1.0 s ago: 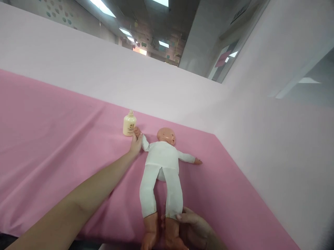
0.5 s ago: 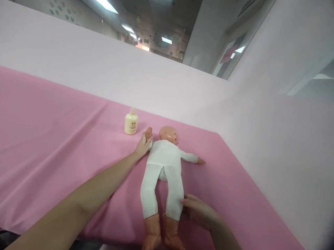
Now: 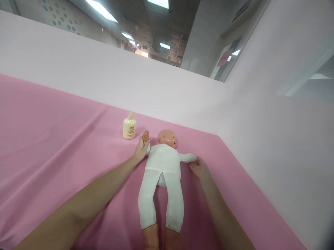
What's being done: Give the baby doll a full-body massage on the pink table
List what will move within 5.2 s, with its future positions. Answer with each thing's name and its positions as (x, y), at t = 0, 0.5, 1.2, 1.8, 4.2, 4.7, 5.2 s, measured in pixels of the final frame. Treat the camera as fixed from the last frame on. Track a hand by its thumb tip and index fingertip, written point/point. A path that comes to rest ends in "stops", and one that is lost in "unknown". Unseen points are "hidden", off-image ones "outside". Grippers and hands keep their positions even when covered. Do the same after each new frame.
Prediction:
left hand: (149, 140)/(147, 133) (155, 135)/(153, 134) (153, 161)/(155, 160) (154, 137)/(153, 133) (134, 140)/(136, 140) (136, 139)/(137, 138) (151, 150)/(152, 144)
right hand: (197, 155)/(196, 155) (181, 142)/(181, 140) (176, 167)/(175, 157) (181, 144)/(182, 142) unknown

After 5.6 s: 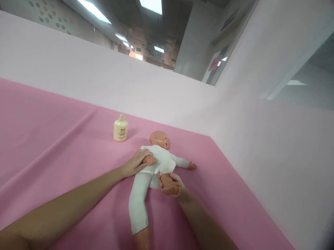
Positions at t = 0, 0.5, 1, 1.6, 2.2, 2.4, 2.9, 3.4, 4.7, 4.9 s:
left hand: (148, 163)/(152, 155) (131, 141)/(131, 138) (142, 152)/(141, 144) (137, 147)/(135, 140) (135, 146)/(136, 142) (146, 165)/(150, 158) (129, 140)/(129, 138) (130, 141)/(130, 139) (144, 156)/(145, 150) (146, 162)/(151, 159)
right hand: (168, 170)/(159, 177) (177, 221)/(155, 217) unknown

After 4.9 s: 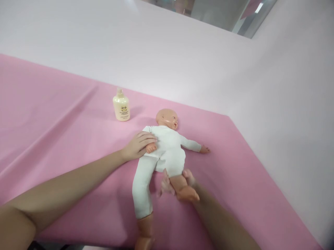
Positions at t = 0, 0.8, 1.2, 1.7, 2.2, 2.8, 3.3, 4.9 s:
left hand: (151, 146)/(157, 142) (140, 127)/(138, 121) (151, 146)/(155, 139) (147, 135)/(147, 129) (141, 129)/(140, 122) (148, 137)/(148, 131) (142, 128)/(139, 126) (142, 200)/(149, 207)
right hand: (181, 166)/(166, 180) (179, 208)/(158, 209) (184, 158)/(170, 167) (185, 179)/(164, 187) (187, 203)/(163, 201) (182, 169)/(167, 174) (181, 208)/(161, 209) (198, 146)/(195, 142)

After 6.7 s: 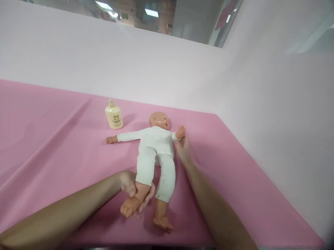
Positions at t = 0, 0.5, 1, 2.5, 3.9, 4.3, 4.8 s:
left hand: (131, 194)/(144, 199) (108, 221)/(127, 222) (132, 152)/(136, 167) (129, 202)/(138, 209) (126, 207)/(148, 212) stops
right hand: (176, 139)/(180, 130) (185, 135)/(188, 131) (169, 141)/(172, 133) (186, 136)/(190, 130) stops

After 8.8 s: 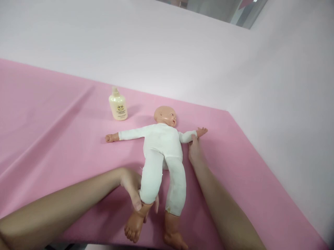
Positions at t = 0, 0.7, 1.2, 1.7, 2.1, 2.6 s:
left hand: (128, 215)/(156, 213) (126, 215)/(156, 213) (127, 214)/(156, 212) (133, 217)/(152, 217) (135, 216)/(149, 217) (132, 216)/(154, 215)

